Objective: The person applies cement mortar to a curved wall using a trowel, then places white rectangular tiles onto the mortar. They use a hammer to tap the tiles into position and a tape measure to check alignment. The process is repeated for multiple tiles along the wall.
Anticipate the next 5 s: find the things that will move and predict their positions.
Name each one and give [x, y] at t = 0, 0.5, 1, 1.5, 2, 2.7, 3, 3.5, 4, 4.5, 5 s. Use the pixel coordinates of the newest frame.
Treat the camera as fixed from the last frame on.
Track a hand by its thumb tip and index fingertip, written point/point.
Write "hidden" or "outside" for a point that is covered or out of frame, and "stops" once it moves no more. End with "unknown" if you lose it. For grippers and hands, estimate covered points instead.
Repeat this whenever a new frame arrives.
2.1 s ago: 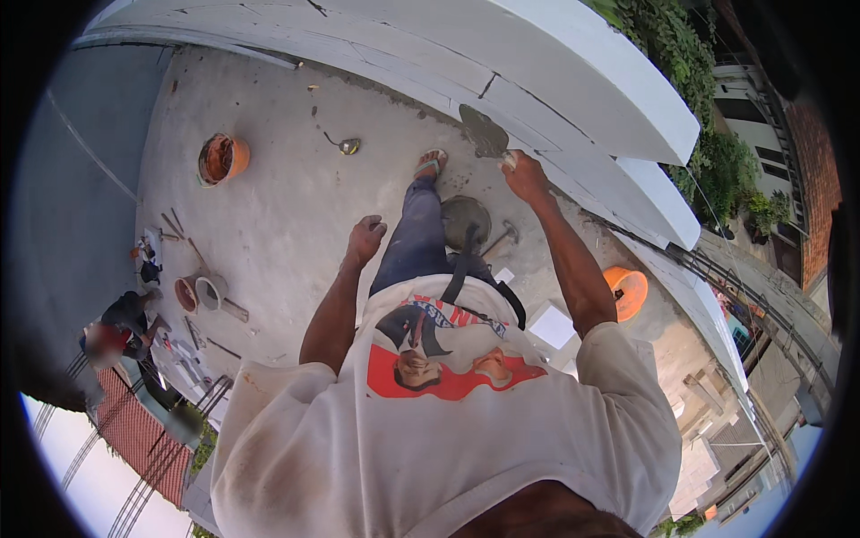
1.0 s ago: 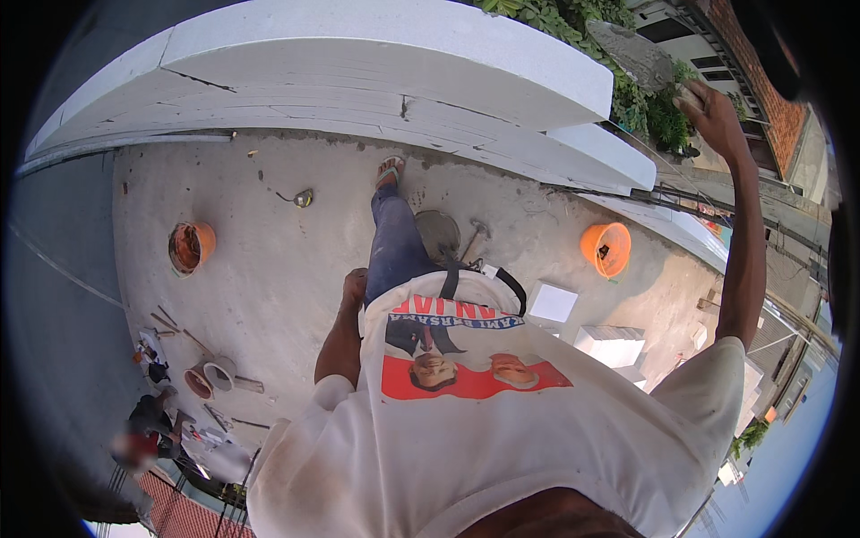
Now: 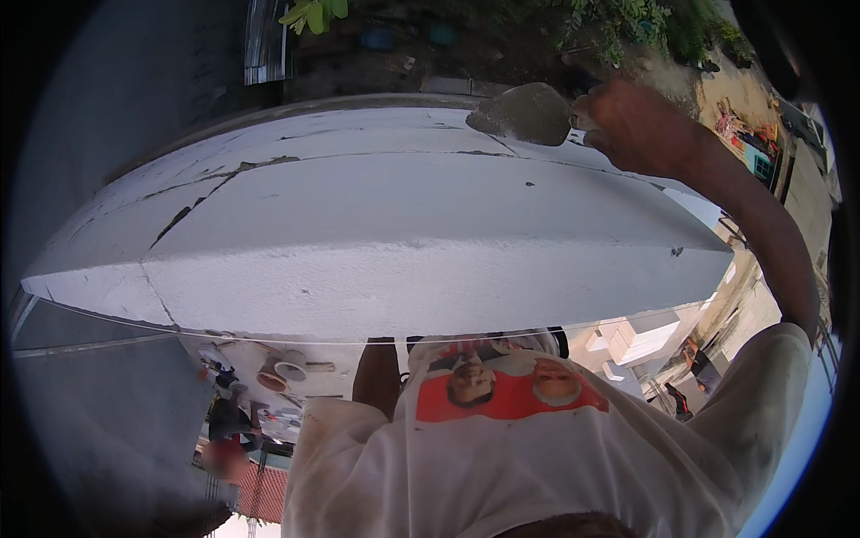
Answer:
pointed steel trowel with wooden handle: [531, 116] [320, 102] [314, 127] [204, 207] [645, 374] [482, 264] [469, 233] [458, 268] [462, 267] [506, 222] [478, 232]
left hand: [406, 284]/[408, 287] [410, 280]/[412, 282] [414, 271]/[415, 272] [402, 253]/[403, 252] [430, 267]/[424, 261] [428, 339]/[407, 324] [417, 336]/[404, 326] [411, 337]/[399, 328] stops
right hand: [605, 142]/[598, 119] [393, 113]/[387, 91] [418, 129]/[398, 107] [400, 177]/[365, 116] [632, 381]/[639, 373] [462, 289]/[467, 282] [444, 248]/[454, 246] [439, 286]/[443, 284] [459, 286]/[467, 281] [516, 236]/[518, 234] [484, 239]/[489, 243]

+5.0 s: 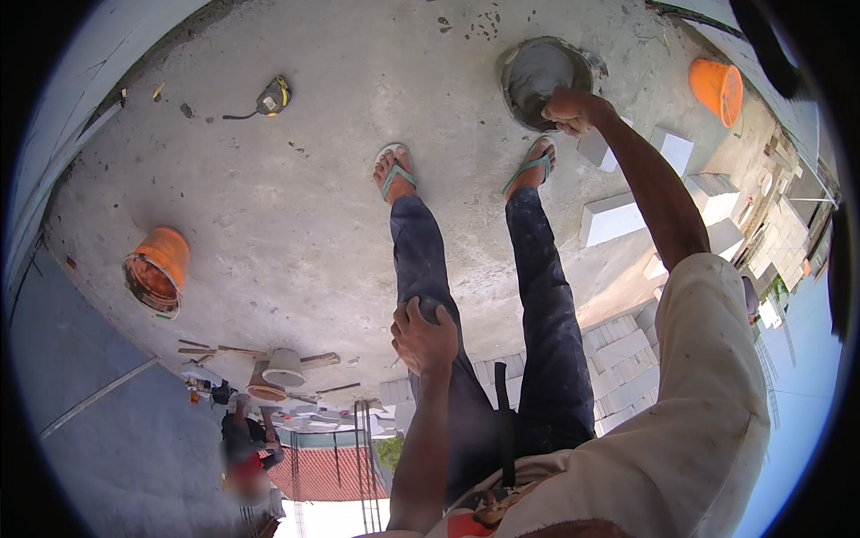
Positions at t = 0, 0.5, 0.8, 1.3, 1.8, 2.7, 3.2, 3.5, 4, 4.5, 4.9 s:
pointed steel trowel with wooden handle: [540, 97] [554, 92] [551, 90] [525, 107] stops
yellow and black tape measure: [274, 97] [274, 97] [274, 97] [274, 97] [303, 102] [622, 384] [679, 398] [720, 352] hidden hidden hidden
left hand: [439, 311]/[413, 300] [441, 309]/[416, 298] [444, 308]/[418, 297] [446, 311]/[419, 303] [441, 312]/[416, 305] [571, 375]/[596, 313] [706, 402]/[707, 344] [727, 389]/[735, 314] unknown
right hand: [545, 114]/[556, 120] [560, 80]/[544, 85] [546, 137]/[555, 117] [379, 147]/[368, 113] [311, 109]/[293, 94] [617, 422]/[660, 371] [716, 376]/[694, 352] [721, 346]/[701, 324] unknown

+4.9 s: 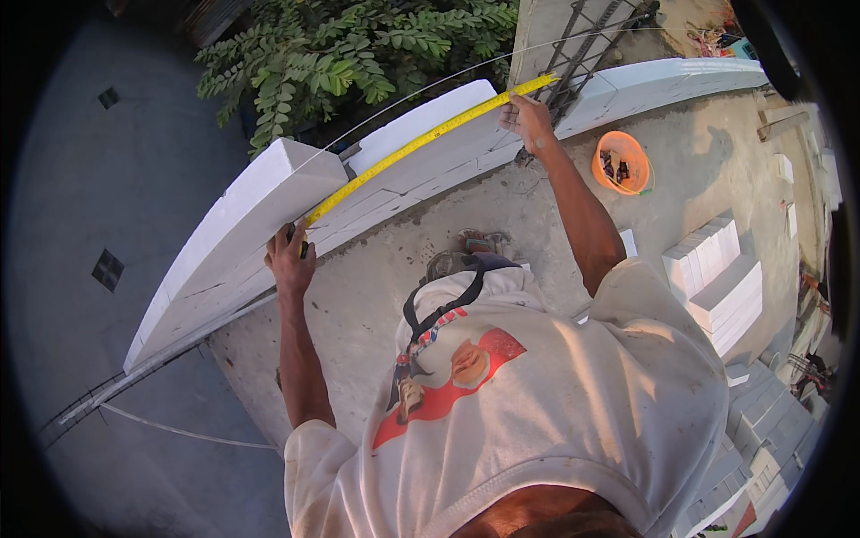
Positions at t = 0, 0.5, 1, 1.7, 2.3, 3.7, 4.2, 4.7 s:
yellow and black tape measure: [297, 238] [289, 243] [293, 236] [294, 240] [295, 234] [410, 289] [430, 315] [477, 332]
left hand: [310, 250]/[303, 221] [302, 251]/[295, 223] [306, 251]/[299, 221] [309, 249]/[300, 221] [311, 245]/[302, 218] [428, 304]/[400, 274] [432, 306]/[425, 296] [459, 339]/[466, 334]
right hand: [510, 95]/[505, 97] [508, 95]/[503, 99] [510, 96]/[502, 100] [513, 95]/[504, 100] [517, 92]/[512, 97] [442, 251]/[439, 250] [442, 313]/[442, 296] [473, 347]/[479, 322]

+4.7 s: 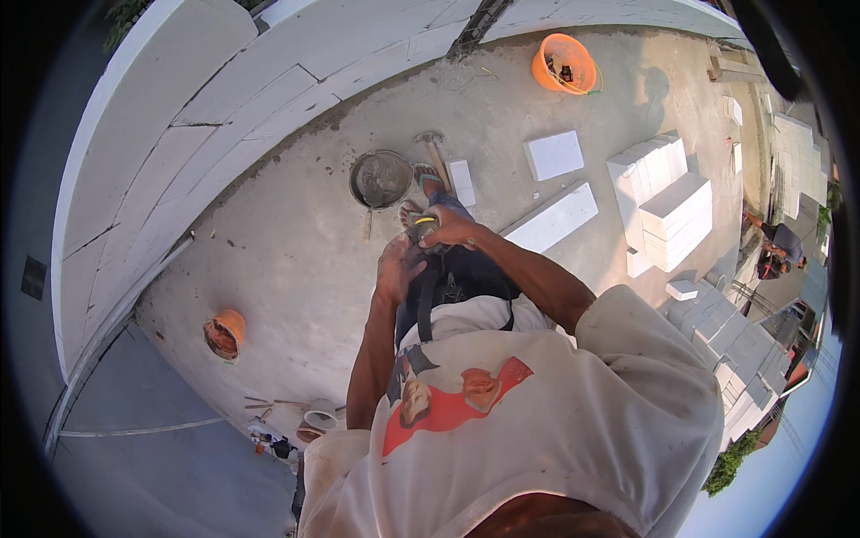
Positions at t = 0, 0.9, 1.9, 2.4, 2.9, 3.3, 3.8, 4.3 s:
pointed steel trowel with wooden handle: [370, 195] [370, 195] [390, 182] [393, 185] [431, 106] outside outside outside
yellow and black tape measure: [423, 226] [498, 160] [514, 120] stops
left hand: [403, 235]/[409, 233] [439, 274]/[423, 267] [455, 263]/[441, 267] [453, 264]/[439, 267] [442, 258]/[429, 262] [435, 255]/[423, 257] stops
right hand: [420, 244]/[423, 216] [492, 168]/[504, 160] [407, 204]/[409, 195] [413, 205]/[417, 194] [444, 146]/[443, 142] [515, 33]/[515, 14] [503, 43]/[506, 25] [479, 42]/[486, 25]

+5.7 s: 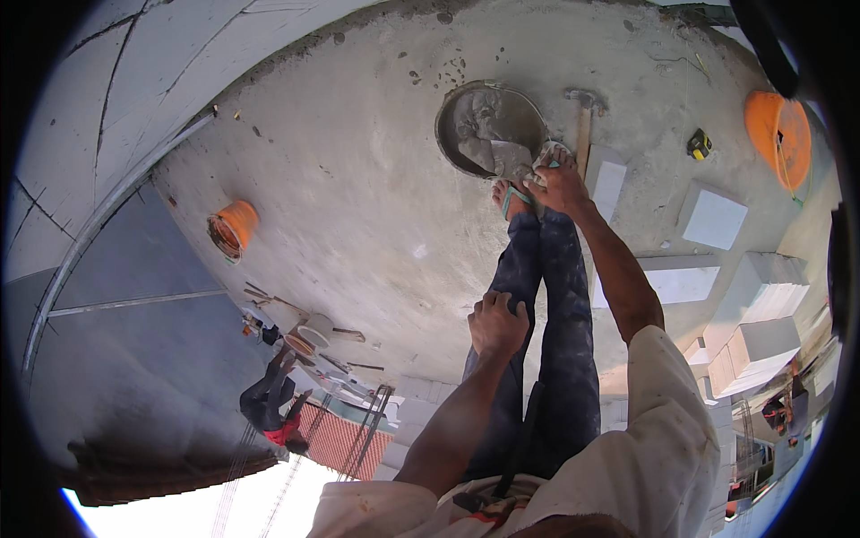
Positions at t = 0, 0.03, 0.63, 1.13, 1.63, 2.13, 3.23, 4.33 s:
pointed steel trowel with wooden handle: [508, 160] [510, 158] hidden hidden hidden [559, 170] [475, 157] [498, 151]
small narrow white block: [606, 186] [606, 186] [606, 186] [606, 186] [606, 186] [606, 186] [606, 186] [614, 251]
left hand: [519, 305]/[506, 296] [519, 304]/[506, 295] [515, 281]/[500, 269] [510, 275]/[496, 262] [510, 278]/[495, 265] [505, 289]/[493, 277] [511, 313]/[501, 304] [531, 321]/[514, 279]
right hand: [526, 186]/[537, 172] [527, 185]/[538, 170] [767, 163]/[765, 156] unknown

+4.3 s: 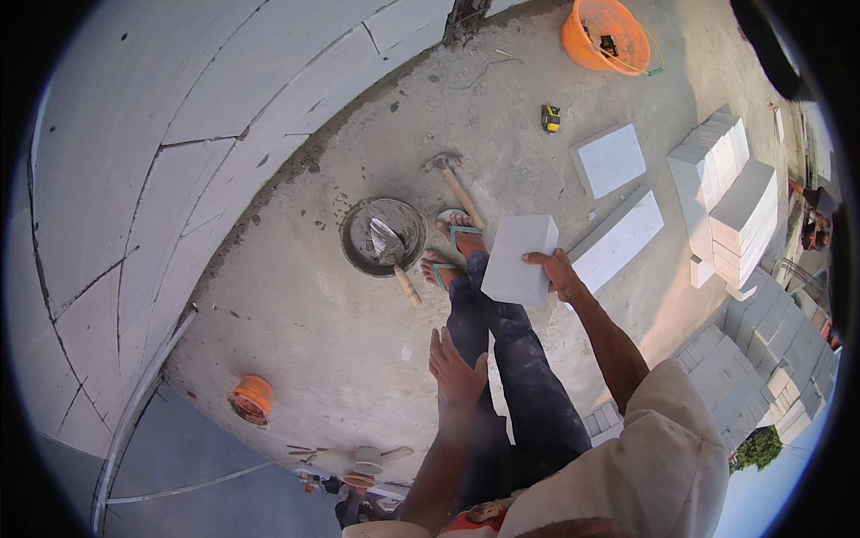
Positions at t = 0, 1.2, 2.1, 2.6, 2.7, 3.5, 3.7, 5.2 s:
small narrow white block: [519, 260] [425, 412] hidden hidden hidden hidden hidden hidden
claw hammer with wooden handle: [456, 186] [496, 206] [662, 281] [680, 267] [674, 280] [648, 283] [661, 273] outside
left hand: [484, 354]/[446, 330] [442, 430]/[405, 429] unknown
right hand: [529, 257]/[532, 250] [506, 220]/[513, 222] [645, 350]/[650, 328] [644, 341]/[648, 321] [639, 342]/[644, 323] [616, 346]/[622, 330] [620, 338]/[625, 324] outside

